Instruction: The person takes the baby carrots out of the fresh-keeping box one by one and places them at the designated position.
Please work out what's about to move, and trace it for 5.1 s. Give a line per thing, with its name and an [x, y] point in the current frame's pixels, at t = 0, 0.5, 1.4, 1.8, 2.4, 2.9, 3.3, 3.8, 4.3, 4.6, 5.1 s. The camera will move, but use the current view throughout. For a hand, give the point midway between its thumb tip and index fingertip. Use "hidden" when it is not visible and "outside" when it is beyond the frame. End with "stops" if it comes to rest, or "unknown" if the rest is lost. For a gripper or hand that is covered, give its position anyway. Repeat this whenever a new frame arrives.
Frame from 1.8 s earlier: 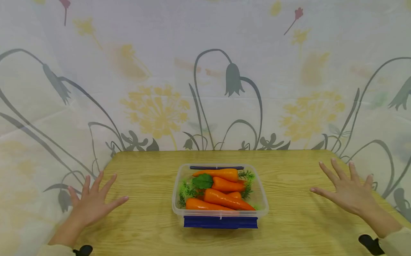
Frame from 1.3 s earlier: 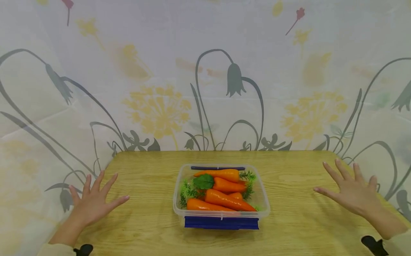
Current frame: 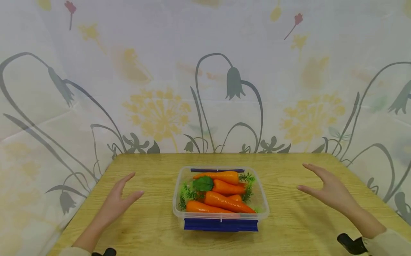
left hand: [142, 180] [158, 184] [184, 197] stops
right hand: [302, 174] [289, 172] [265, 168] [254, 164] [234, 164] [228, 169] [230, 173] [229, 175] [228, 176] [227, 175] [233, 175]

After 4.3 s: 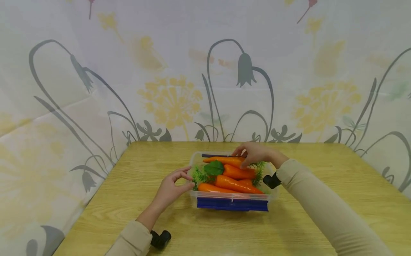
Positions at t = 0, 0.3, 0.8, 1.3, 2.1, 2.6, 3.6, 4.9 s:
light orange carrot with feathery top: [229, 161] [229, 162] [228, 161] [226, 161] [226, 160] [230, 158] [249, 156] [278, 160]
right hand: [238, 162] [237, 161] [243, 162] [240, 162] [233, 159] [239, 157] [259, 157] [288, 164]

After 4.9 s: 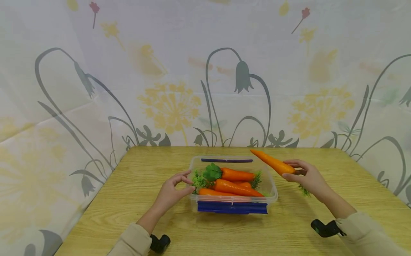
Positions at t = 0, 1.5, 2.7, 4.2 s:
light orange carrot with feathery top: [275, 164] [285, 177] [281, 174] [281, 174]
right hand: [285, 167] [290, 178] [280, 157] [242, 159]

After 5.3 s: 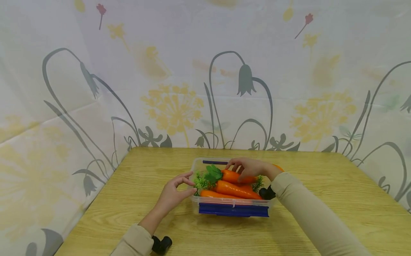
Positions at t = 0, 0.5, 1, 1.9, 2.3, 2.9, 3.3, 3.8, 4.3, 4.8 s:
orange carrot with broad green leaves: [238, 177] [238, 173] [242, 165] [260, 160] [269, 161] [282, 163] [295, 167] [304, 174] [305, 182] [301, 181]
right hand: [234, 175] [234, 169] [236, 161] [252, 154] [262, 153] [277, 153] [287, 156] [296, 163] [297, 172] [296, 171]

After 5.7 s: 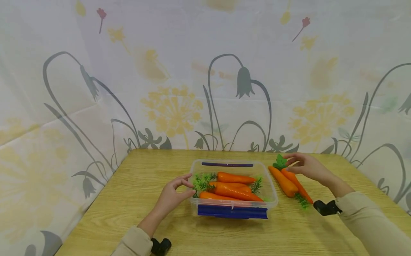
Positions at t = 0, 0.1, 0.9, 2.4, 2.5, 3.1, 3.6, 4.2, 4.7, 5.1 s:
glossy red-orange carrot with feathery top: [236, 193] [236, 193] [236, 193] [236, 192] [236, 192] [238, 187] [248, 181] [262, 176] [280, 175] [292, 176]
right hand: [285, 162] [283, 163] [261, 171] [239, 191] [238, 191] [241, 185] [250, 178] [264, 173] [282, 171] [294, 171]

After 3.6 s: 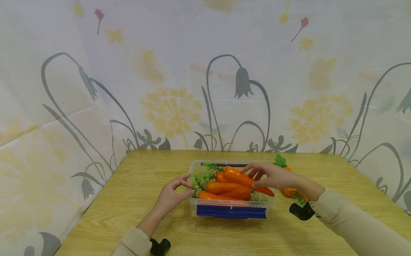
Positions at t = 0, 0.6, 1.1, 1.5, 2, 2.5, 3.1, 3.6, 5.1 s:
glossy red-orange carrot with feathery top: [247, 181] [260, 177] [278, 176] [290, 176] [299, 179] [304, 182] [304, 187] stops
right hand: [248, 178] [263, 174] [281, 171] [292, 171] [302, 173] [307, 177] [308, 182] [306, 172] [269, 168]

